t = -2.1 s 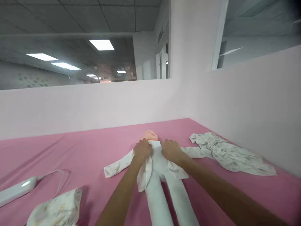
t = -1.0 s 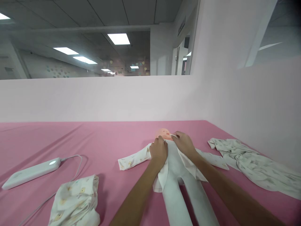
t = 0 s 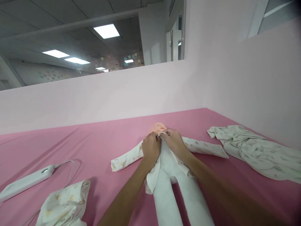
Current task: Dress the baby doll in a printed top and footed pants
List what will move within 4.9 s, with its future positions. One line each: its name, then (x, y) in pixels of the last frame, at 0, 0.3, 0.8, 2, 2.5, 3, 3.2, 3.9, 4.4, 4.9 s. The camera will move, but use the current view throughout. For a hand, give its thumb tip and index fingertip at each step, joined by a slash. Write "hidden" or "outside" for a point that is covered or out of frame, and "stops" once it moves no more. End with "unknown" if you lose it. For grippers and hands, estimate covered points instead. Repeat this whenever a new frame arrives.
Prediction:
left hand: (157, 138)/(157, 141) (158, 138)/(159, 141) (158, 140)/(159, 141) (161, 138)/(160, 143) (161, 138)/(161, 141) (160, 139)/(161, 142) (159, 141)/(160, 143) (160, 138)/(160, 145) (161, 137)/(158, 142) (162, 141)/(159, 143)
right hand: (162, 134)/(161, 137) (165, 134)/(163, 139) (165, 139)/(159, 137) (173, 135)/(169, 133) (170, 133)/(166, 132) (167, 139)/(163, 138) (168, 142)/(162, 141) (167, 145)/(161, 143) (166, 144)/(162, 137) (170, 141)/(166, 139)

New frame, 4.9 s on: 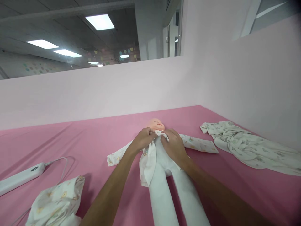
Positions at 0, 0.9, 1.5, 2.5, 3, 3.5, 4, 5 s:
white printed baby top: (153, 144) (157, 136) (158, 137) (158, 137) (157, 137) (157, 137) (158, 137) (158, 141)
left hand: (157, 136)/(154, 138) (150, 142)/(152, 139) (154, 143)/(157, 141) (153, 146)/(154, 148) (154, 144)/(158, 150) (155, 144)/(156, 151) (155, 144)/(155, 151) (149, 159)/(155, 153)
right hand: (164, 136)/(160, 134) (167, 142)/(163, 142) (165, 142)/(161, 142) (163, 149)/(155, 146) (163, 152)/(153, 147) (164, 152)/(155, 141) (161, 152)/(155, 141) (173, 153)/(173, 159)

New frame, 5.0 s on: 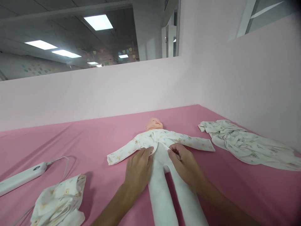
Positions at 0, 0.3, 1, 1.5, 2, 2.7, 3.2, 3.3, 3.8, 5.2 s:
white printed baby top: (158, 139) (160, 139) (166, 139) (164, 140) (166, 139) (163, 140) (165, 141) (164, 141) (161, 142) (167, 136)
left hand: (148, 156)/(154, 151) (153, 156)/(157, 159) (157, 156)/(162, 157) (157, 156)/(161, 163) (159, 156)/(163, 160) (158, 154)/(155, 163) (157, 153)/(155, 161) (157, 154)/(154, 162) (161, 171)/(160, 164) (145, 140)/(143, 143)
right hand: (171, 150)/(171, 156) (169, 154)/(168, 157) (169, 155)/(164, 156) (168, 159)/(159, 156) (169, 159)/(160, 158) (168, 160)/(160, 155) (167, 160)/(158, 157) (167, 160)/(158, 158) (168, 159)/(163, 159) (184, 146)/(188, 150)

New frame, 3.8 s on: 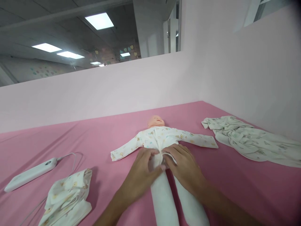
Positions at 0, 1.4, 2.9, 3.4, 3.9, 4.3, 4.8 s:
white printed baby top: (159, 138) (167, 133) (166, 141) (165, 152) stops
white printed footed pants: (68, 198) hidden (64, 203) (73, 203) (135, 217) (135, 212) hidden
left hand: (161, 166)/(160, 159) (145, 136)/(144, 140) (84, 211)/(89, 190) (76, 187)/(78, 178) (114, 176)/(120, 170) (138, 179)/(129, 145) (104, 140)/(109, 139)
right hand: (168, 155)/(163, 155) (185, 142)/(189, 146) (188, 147)/(193, 152) (191, 146)/(190, 140) (165, 167)/(169, 173) (149, 156)/(152, 135) (146, 162)/(148, 166)

